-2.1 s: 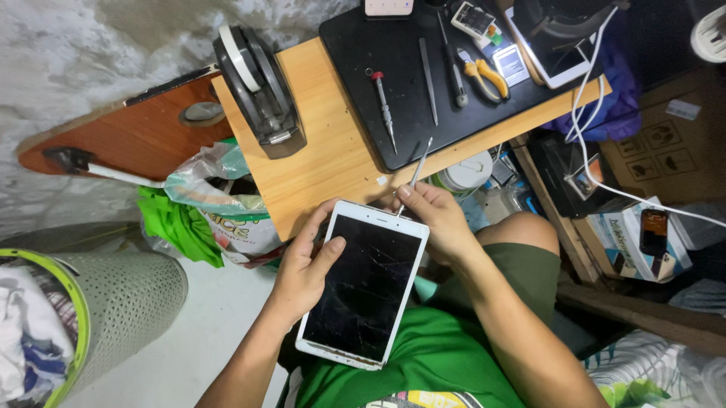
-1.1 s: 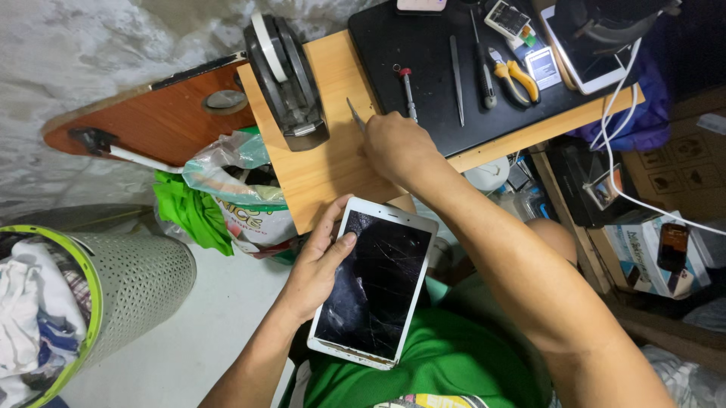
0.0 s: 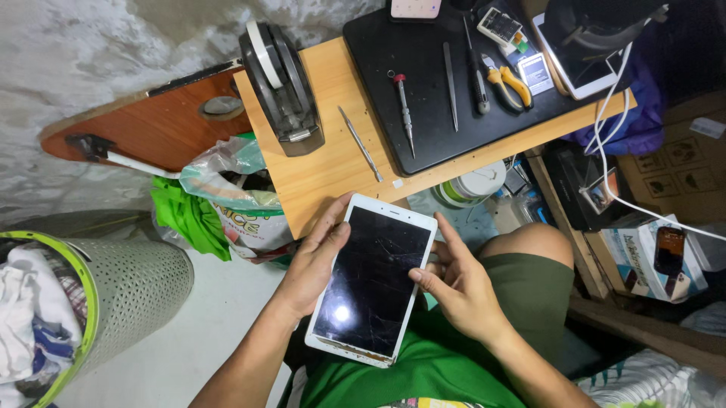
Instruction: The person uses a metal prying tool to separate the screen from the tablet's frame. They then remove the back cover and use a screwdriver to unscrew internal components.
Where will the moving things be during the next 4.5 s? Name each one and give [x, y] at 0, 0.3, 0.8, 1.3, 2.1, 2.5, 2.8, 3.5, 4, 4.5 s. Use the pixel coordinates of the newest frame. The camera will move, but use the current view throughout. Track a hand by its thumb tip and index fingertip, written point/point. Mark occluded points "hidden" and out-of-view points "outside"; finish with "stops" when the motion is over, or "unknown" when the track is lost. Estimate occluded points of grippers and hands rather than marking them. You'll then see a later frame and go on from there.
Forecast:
white tablet with cracked screen: [372, 280] [373, 277] [375, 276] [373, 277] [366, 289] [355, 301] [347, 302] [311, 264] [287, 252] [330, 263]
tablet back cover: hidden hidden hidden hidden [386, 223] [384, 240] [387, 243] [409, 233] [439, 207] [491, 186]
left hand: [345, 226]/[352, 196] [353, 226]/[350, 194] [374, 238]/[345, 193] [339, 209]/[351, 205] [305, 246]/[323, 235] [286, 271]/[300, 258] [274, 273]/[293, 261] [246, 191]/[262, 178] [274, 174]/[310, 164] [332, 190]/[370, 178]
right hand: [419, 273]/[436, 212] [433, 271]/[436, 211] [427, 268]/[434, 212] [417, 277]/[431, 210] [417, 270]/[433, 203] [416, 271]/[436, 205] [422, 268]/[445, 204] [447, 242]/[481, 177] [477, 223]/[520, 162] [528, 205]/[576, 145]

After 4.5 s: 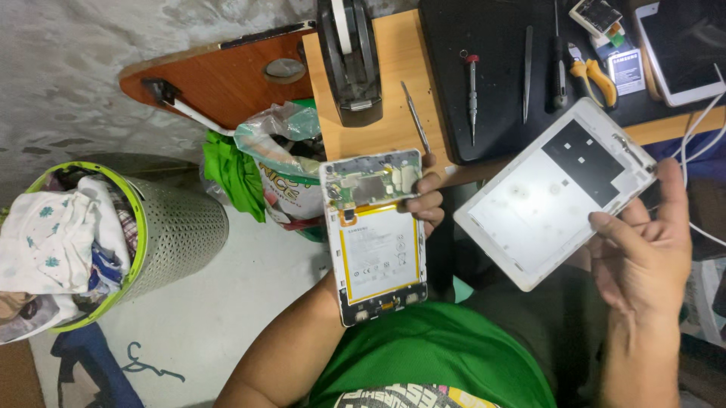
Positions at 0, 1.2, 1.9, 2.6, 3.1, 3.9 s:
white tablet with cracked screen: [377, 238] [413, 246] [448, 272] [458, 263] [542, 251] [520, 255]
tablet back cover: [555, 194] [537, 232] [483, 182] [481, 179] [411, 230] [255, 146]
left hand: [391, 167]/[432, 162] [379, 187]/[413, 190] [419, 195]/[457, 202] [404, 189]/[453, 215] [358, 177]/[412, 185] [229, 152]/[228, 130]
right hand: [594, 220]/[663, 166] [584, 237]/[614, 174] [517, 247]/[508, 234] [497, 264]/[485, 266] [590, 254]/[572, 234] [566, 249]/[546, 239]

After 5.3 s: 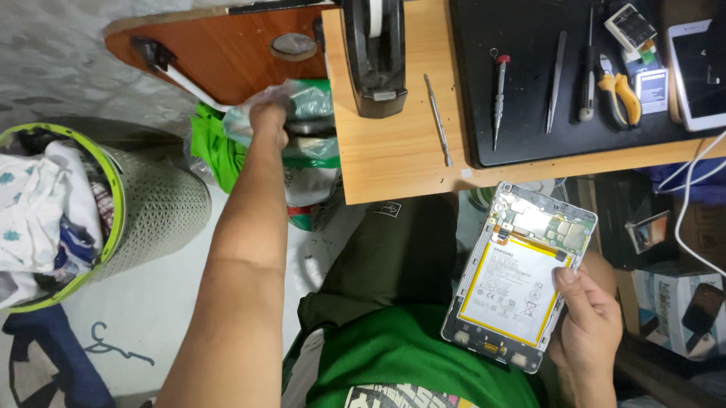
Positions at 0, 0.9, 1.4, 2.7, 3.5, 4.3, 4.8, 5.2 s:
white tablet with cracked screen: [518, 277] [487, 241] [477, 243] [452, 255] [455, 245] [452, 245] stops
tablet back cover: [309, 129] [330, 144] stops
red-capped precision screwdriver: [499, 100] [499, 100] [499, 100] [535, 112] [541, 217] [508, 202] hidden hidden
left hand: [287, 95]/[286, 94] [329, 205]/[337, 186] [321, 176]/[325, 162] [446, 219]/[450, 198] [452, 213]/[452, 190] [453, 214]/[452, 188] [451, 217]/[454, 175] [451, 216]/[452, 176]
right hand: [567, 273]/[546, 258] [532, 237]/[513, 235] [521, 237]/[501, 238] [540, 109]/[553, 92] [539, 213]/[583, 199] [505, 198]/[539, 188] [486, 196]/[498, 184] [491, 195]/[509, 186]

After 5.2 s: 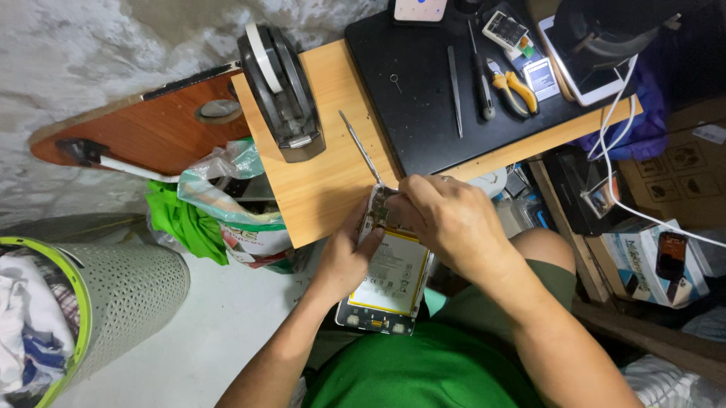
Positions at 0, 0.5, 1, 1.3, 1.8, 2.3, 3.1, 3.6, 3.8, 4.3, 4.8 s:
red-capped precision screwdriver: hidden hidden hidden hidden [408, 199] [423, 198] [412, 195] [394, 207] [398, 195] [386, 173] [407, 126]
right hand: [393, 207]/[406, 195] [394, 209]/[399, 186] [397, 209]/[402, 188] [397, 209]/[403, 186] [409, 209]/[408, 181] [421, 207]/[430, 194] [412, 209]/[410, 193] [396, 212]/[392, 196] [391, 201]/[395, 191] [380, 181]/[391, 172] [397, 142]/[405, 123]

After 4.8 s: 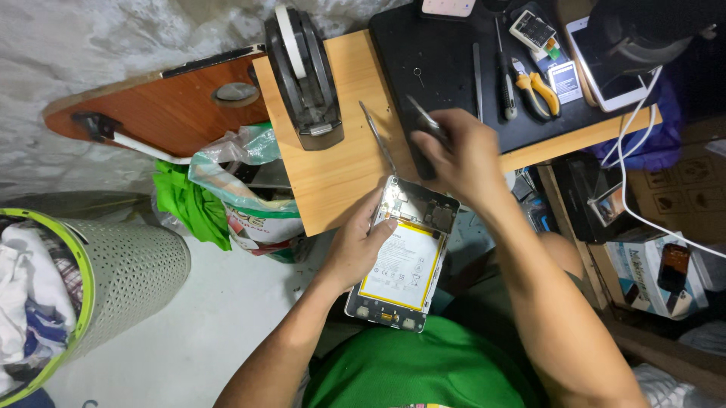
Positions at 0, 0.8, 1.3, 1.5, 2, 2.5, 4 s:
red-capped precision screwdriver: [430, 122] [466, 211] [426, 197] [427, 197] [426, 198] [409, 190] [405, 183]
right hand: [420, 138]/[429, 119] [451, 212]/[470, 197] [417, 200]/[429, 183] [419, 201]/[428, 184] [416, 202]/[425, 185] [403, 200]/[419, 189] [408, 193]/[403, 165]

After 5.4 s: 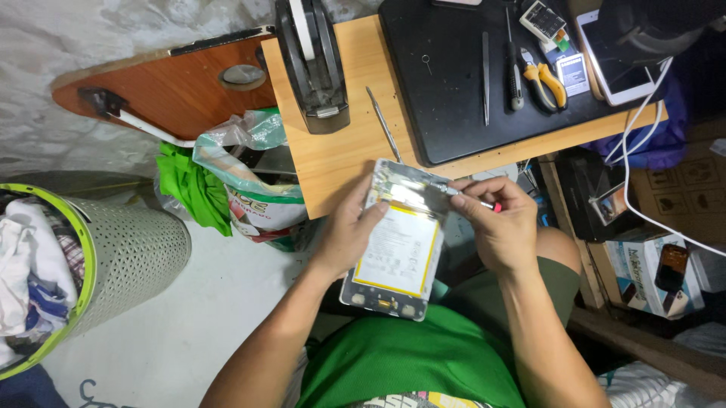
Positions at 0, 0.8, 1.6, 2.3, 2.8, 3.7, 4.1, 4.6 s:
white tablet with cracked screen: [398, 240] [335, 209] [325, 197] stops
metal prying tool: [383, 125] [383, 125] [383, 125] [383, 125] [382, 102] [525, 34] stops
red-capped precision screwdriver: [465, 197] [441, 248] [424, 217] [421, 181] [441, 150] [476, 97] [416, 143] [410, 109]
left hand: [388, 204]/[388, 169] [298, 202]/[283, 187] [298, 214]/[275, 195] [298, 212]/[276, 191] [299, 208]/[282, 195] [298, 208]/[274, 186] [297, 211]/[281, 193] [296, 211]/[279, 192]
right hand: [459, 201]/[469, 195] [453, 257]/[459, 252] [427, 228]/[423, 212] [425, 199]/[420, 176] [393, 136]/[405, 132] [495, 99]/[481, 86] [405, 144]/[408, 117] [417, 122]/[418, 110]

